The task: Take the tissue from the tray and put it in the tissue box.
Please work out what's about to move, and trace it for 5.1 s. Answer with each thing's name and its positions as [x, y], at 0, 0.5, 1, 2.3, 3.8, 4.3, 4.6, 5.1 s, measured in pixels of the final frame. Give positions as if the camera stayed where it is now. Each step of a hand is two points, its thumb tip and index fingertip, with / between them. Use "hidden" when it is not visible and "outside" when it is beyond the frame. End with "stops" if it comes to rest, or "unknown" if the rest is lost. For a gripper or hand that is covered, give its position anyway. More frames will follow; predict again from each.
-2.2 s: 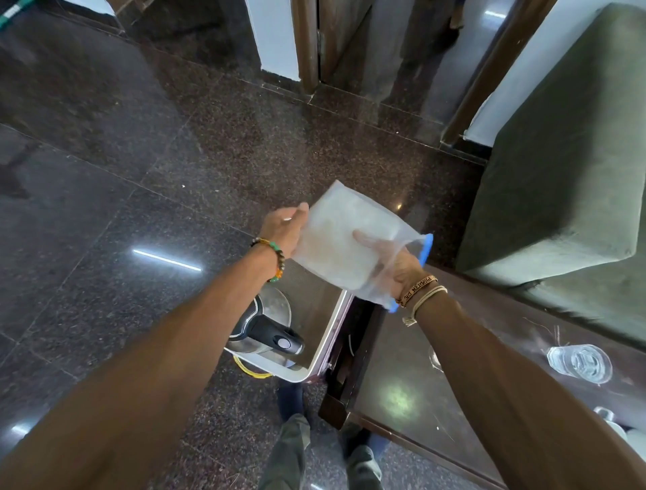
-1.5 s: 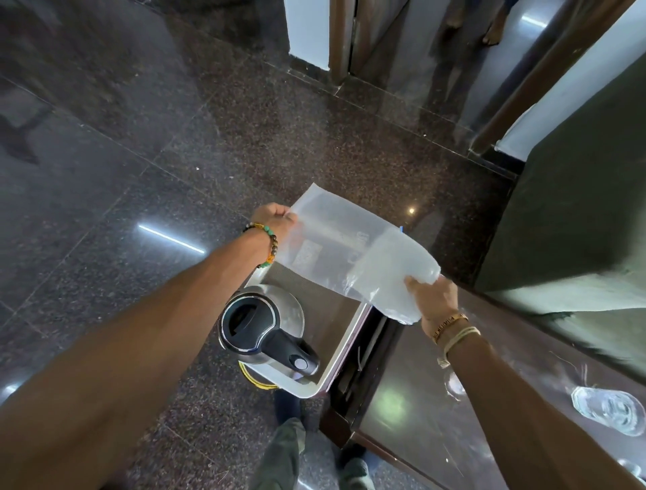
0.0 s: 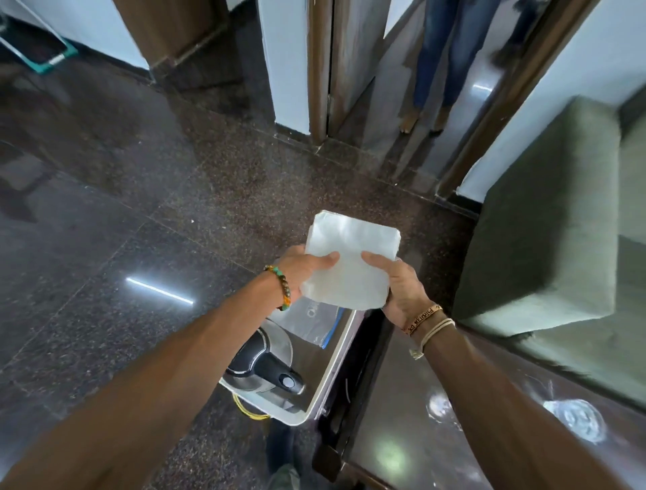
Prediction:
stack of white tissues: [350, 260] [443, 285] [635, 383] hidden outside outside outside outside
left hand: [341, 263]/[337, 259] [437, 302]/[419, 284] [597, 392]/[574, 344] outside outside outside outside outside
right hand: [359, 259]/[358, 252] [453, 323]/[463, 308] outside unknown

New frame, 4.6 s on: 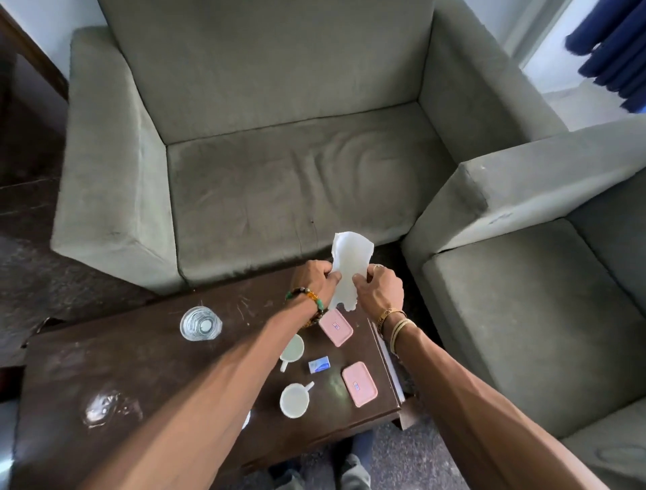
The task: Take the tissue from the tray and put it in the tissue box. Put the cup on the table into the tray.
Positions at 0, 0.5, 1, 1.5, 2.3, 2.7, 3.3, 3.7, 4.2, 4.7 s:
stack of white tissues: [349, 267] [347, 245] [342, 252] [344, 252] [339, 260] [336, 261] [338, 265] stops
left hand: [337, 272]/[328, 287] [337, 257]/[334, 259] [333, 264]/[329, 269] [330, 263]/[326, 264] [327, 265]/[318, 273] [327, 259]/[321, 257] [335, 268]/[327, 262] [308, 292]/[301, 272] [298, 271]/[289, 241] [223, 352]/[206, 303]
right hand: [359, 278]/[363, 288] [353, 255]/[358, 262] [351, 261]/[353, 266] [349, 260]/[352, 263] [346, 264]/[352, 276] [346, 260]/[345, 263] [344, 264]/[347, 262] [348, 289]/[375, 268] [373, 258]/[399, 235] [382, 357]/[444, 287]

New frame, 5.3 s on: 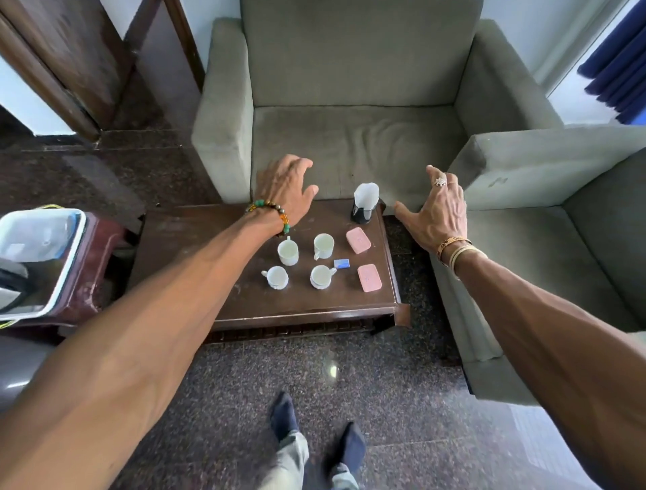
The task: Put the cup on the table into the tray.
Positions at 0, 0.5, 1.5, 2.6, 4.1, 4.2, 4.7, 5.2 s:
white cup with handle: [277, 278] [277, 278] [277, 278] [277, 278] [26, 252] outside outside outside
left hand: [314, 186]/[308, 165] [297, 222]/[287, 200] [190, 271]/[176, 257] [264, 286]/[253, 277] [13, 274]/[11, 259] outside outside outside
right hand: [397, 203]/[432, 168] [377, 221]/[406, 185] [245, 258]/[260, 228] [276, 286]/[284, 263] [12, 275]/[21, 246] outside outside outside

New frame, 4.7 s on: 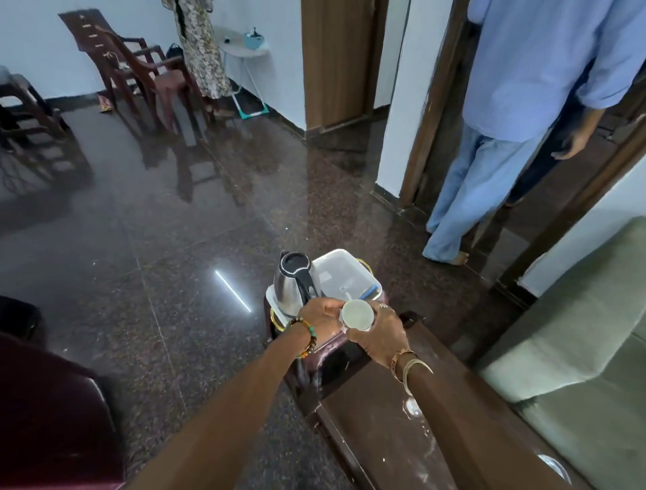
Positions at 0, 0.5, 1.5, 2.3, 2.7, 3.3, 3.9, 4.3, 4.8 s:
white cup with handle: [356, 315] [337, 274] [349, 259] [340, 257] stops
left hand: [342, 328]/[349, 312] [319, 282]/[327, 273] [336, 260]/[343, 258] [327, 255]/[333, 255] [328, 257]/[336, 256] [353, 219]/[349, 228] [438, 209]/[422, 227] [502, 312]/[482, 322] outside
right hand: [343, 329]/[355, 312] [325, 285]/[340, 270] [339, 266]/[355, 256] [333, 263]/[346, 256] [336, 265]/[352, 256] [362, 227]/[387, 231] [454, 234]/[491, 248] [541, 366]/[590, 405] outside

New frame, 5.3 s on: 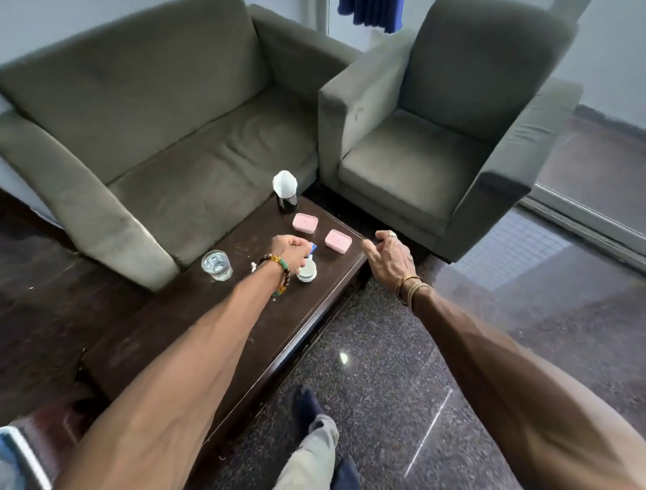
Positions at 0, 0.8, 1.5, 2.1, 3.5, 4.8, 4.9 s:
white cup with handle: [307, 270] [307, 270] [306, 267] [281, 243] outside outside outside
left hand: [309, 249]/[309, 249] [295, 245]/[294, 246] [299, 270]/[296, 263] [273, 249]/[273, 238] outside outside outside
right hand: [365, 240]/[377, 237] [320, 250]/[328, 236] [309, 275]/[311, 264] [285, 254]/[282, 240] outside outside outside

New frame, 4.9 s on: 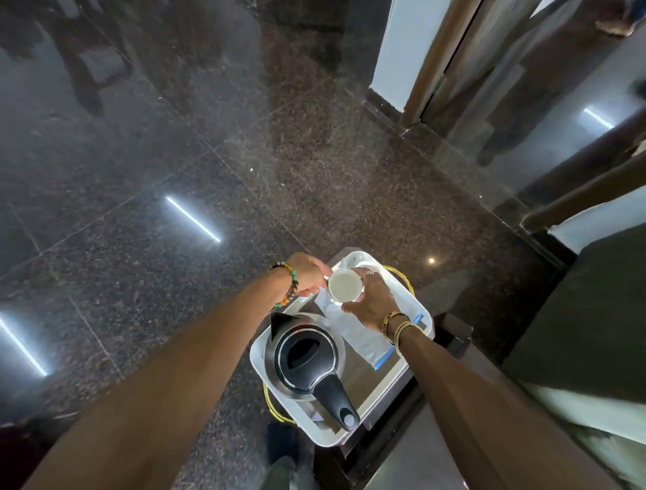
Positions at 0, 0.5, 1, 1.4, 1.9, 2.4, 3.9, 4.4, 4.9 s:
white cup with handle: [345, 286] [339, 296] [337, 298] [337, 298] [337, 298] [337, 298] hidden hidden hidden
left hand: [319, 281]/[332, 273] [319, 295]/[326, 285] [317, 284]/[329, 282] [429, 302]/[444, 304] outside outside outside outside outside
right hand: [339, 305]/[351, 273] [339, 311]/[348, 284] [356, 325]/[369, 290] [477, 351]/[488, 306] outside outside outside outside outside

